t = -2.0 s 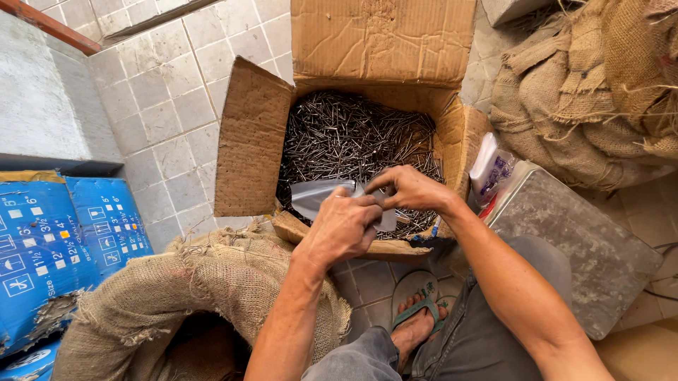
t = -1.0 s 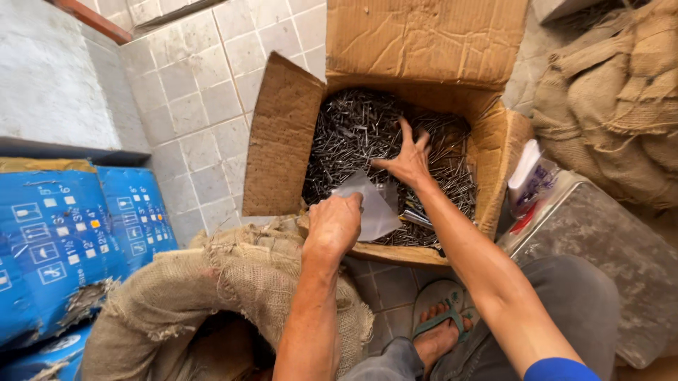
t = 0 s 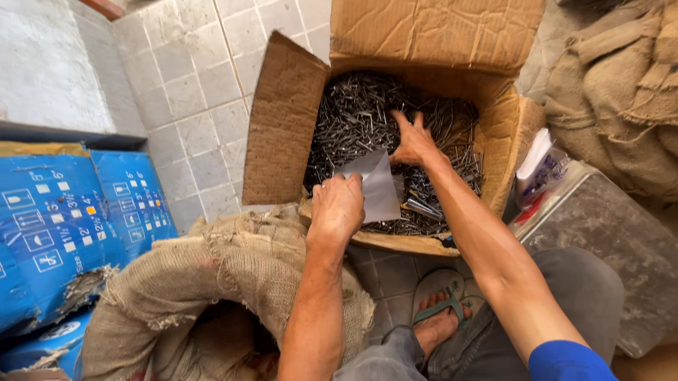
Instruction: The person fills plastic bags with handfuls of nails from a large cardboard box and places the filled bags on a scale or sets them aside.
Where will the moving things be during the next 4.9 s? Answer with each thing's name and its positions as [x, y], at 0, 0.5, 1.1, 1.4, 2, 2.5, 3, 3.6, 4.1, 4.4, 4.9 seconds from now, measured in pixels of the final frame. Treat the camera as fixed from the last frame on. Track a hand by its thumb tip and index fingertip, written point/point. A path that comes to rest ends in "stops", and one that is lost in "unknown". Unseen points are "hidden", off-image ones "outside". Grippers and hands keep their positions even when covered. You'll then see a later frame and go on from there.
clear plastic bag: [372, 188] [372, 185] [376, 185] [376, 184] [388, 200] [390, 201] [392, 212] [408, 219] [405, 203] [401, 197] [387, 193]
handful of nails: hidden hidden [406, 140] [418, 149] [411, 163] [404, 185] hidden hidden hidden hidden hidden
left hand: [359, 205]/[356, 198] [350, 201]/[358, 197] [351, 199]/[360, 198] [352, 196]/[361, 198] [397, 199]/[395, 209] [405, 207]/[401, 214] [402, 208]/[398, 214] [417, 217]/[414, 214] [421, 206]/[413, 210] [404, 201]/[395, 203] [371, 201]/[368, 191]
right hand: [379, 172]/[394, 118] [379, 167]/[389, 123] [402, 171]/[402, 142] [425, 174]/[422, 149] [425, 191]/[411, 167] [408, 198]/[409, 203] [415, 196]/[412, 208] [412, 211]/[414, 221] [413, 183]/[396, 193] [408, 190]/[404, 207] [407, 212]/[410, 210]

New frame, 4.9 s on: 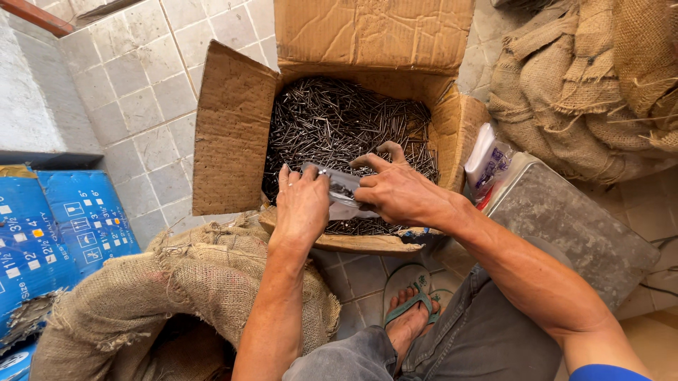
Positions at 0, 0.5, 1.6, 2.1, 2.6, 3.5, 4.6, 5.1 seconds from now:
clear plastic bag: [342, 194] [343, 189] [350, 183] [350, 181] [352, 181] [361, 186] [351, 176] [342, 173]
left hand: [329, 203]/[326, 193] [332, 206]/[325, 199] [340, 193]/[332, 190] [340, 194]/[336, 189] [342, 198]/[342, 189] [350, 201]/[358, 202] [337, 208]/[343, 199] [339, 202]/[338, 204]
right hand: [362, 212]/[364, 209] [374, 174]/[383, 134] [414, 220]/[397, 186] [403, 201]/[397, 187] [412, 217]/[397, 188] [370, 171]/[372, 137] [356, 187]/[369, 158] [348, 188]/[362, 156]

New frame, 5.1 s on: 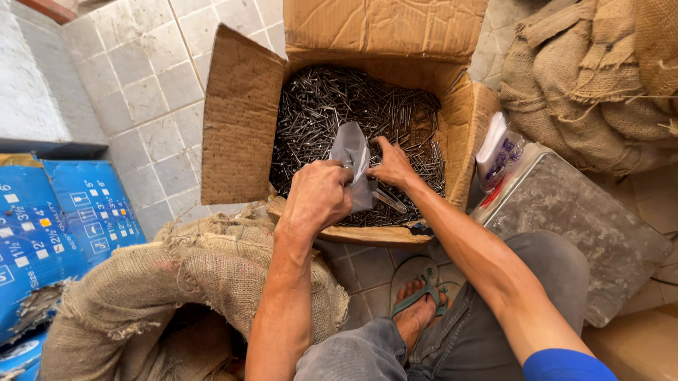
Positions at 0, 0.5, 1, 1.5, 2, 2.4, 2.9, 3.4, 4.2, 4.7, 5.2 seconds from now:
clear plastic bag: [354, 164] [353, 167] [353, 168] [357, 164] [366, 191] [366, 184] [368, 173] [347, 162] [337, 169] [339, 155] [338, 153]
handful of nails: hidden hidden hidden [393, 115] [355, 160] [362, 164] hidden hidden hidden hidden hidden
left hand: [351, 193]/[350, 195] [343, 190]/[346, 192] [345, 191]/[347, 192] [358, 192]/[363, 193] [365, 200]/[363, 210] [363, 196]/[359, 199] [358, 187]/[361, 190] [327, 181]/[336, 187] [316, 172]/[322, 176] [321, 169]/[328, 174] [318, 165]/[327, 172]
right hand: [358, 179]/[371, 148] [357, 179]/[371, 156] [363, 181]/[371, 155] [404, 134]/[390, 104] [373, 175]/[361, 166] [382, 187]/[356, 153] [386, 172]/[375, 177] [368, 176]/[363, 178] [354, 206]/[349, 154] [350, 198]/[352, 160] [343, 196]/[342, 161]

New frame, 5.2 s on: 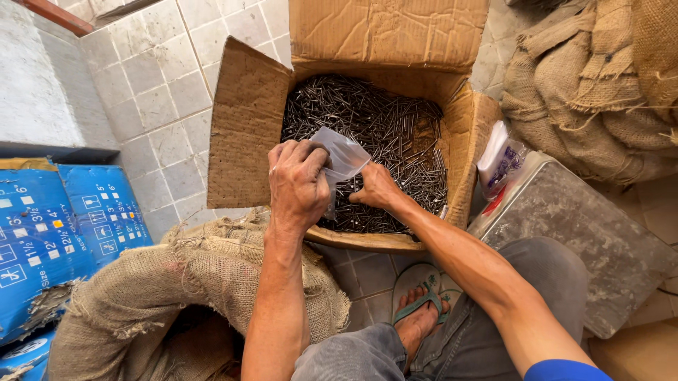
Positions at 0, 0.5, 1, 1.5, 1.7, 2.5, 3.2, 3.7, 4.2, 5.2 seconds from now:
clear plastic bag: [338, 159] [335, 156] [335, 158] [342, 152] [345, 157] [393, 216] outside [632, 274] [618, 265] [633, 263]
handful of nails: hidden [378, 136] [349, 151] hidden hidden hidden hidden hidden hidden hidden
left hand: [318, 171]/[327, 178] [321, 170]/[329, 180] [327, 168]/[337, 176] [334, 169]/[341, 177] [323, 172]/[330, 180] [406, 226]/[413, 177] outside [645, 250]/[605, 250] [607, 227]/[550, 199] outside
right hand: [345, 201]/[344, 167] [383, 172]/[380, 145] [361, 182]/[344, 152] [359, 174]/[351, 163] [378, 133]/[376, 121] [396, 226]/[392, 221] outside/[638, 234] [644, 264]/[646, 268] outside [604, 279]/[615, 275]

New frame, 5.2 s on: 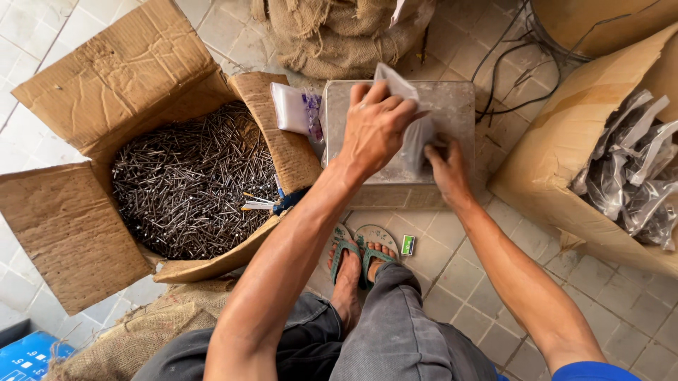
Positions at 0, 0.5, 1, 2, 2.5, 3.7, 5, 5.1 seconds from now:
clear plastic bag: [411, 127] [409, 134] [411, 146] [395, 150] [398, 147] [397, 140] [304, 141] [346, 156]
left hand: [431, 119]/[410, 120] [406, 167]/[403, 165] [378, 164]/[374, 167] [370, 151]/[352, 149] [371, 145]/[360, 140] [374, 144]/[376, 145] [243, 220]/[187, 237] [342, 207]/[303, 179]
right hand: [426, 148]/[438, 138] [434, 132]/[413, 128] [453, 147]/[458, 147] [434, 159]/[452, 147] [428, 156]/[447, 148] [411, 141]/[436, 101] [253, 182]/[256, 180] [260, 186]/[250, 184]

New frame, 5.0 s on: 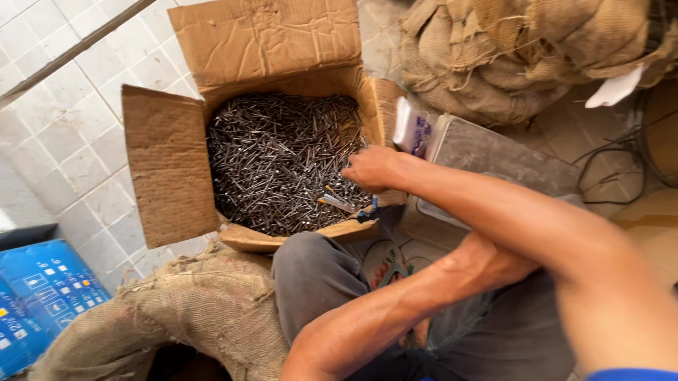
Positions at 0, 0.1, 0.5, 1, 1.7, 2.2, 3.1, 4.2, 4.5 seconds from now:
clear plastic bag: [535, 199] [527, 217] [518, 224] [516, 215] [512, 212] [518, 207] [532, 191] [539, 210] [530, 209]
handful of nails: hidden hidden hidden [335, 170] [555, 210] [526, 199] hidden hidden hidden
left hand: [419, 242]/[363, 238] [494, 259]/[464, 218] [559, 300]/[559, 286] [501, 260]/[455, 210] [513, 242]/[516, 242] [513, 243]/[506, 236] [505, 225]/[506, 223] [525, 207]/[518, 198] [510, 191]/[503, 179]
right hand: [353, 185]/[353, 184] [348, 189]/[335, 183] [342, 193]/[335, 196] [338, 181]/[333, 175] [561, 228]/[580, 217] [540, 228]/[533, 230] [552, 230]/[549, 210] [569, 218]/[597, 198] [558, 215]/[573, 197]

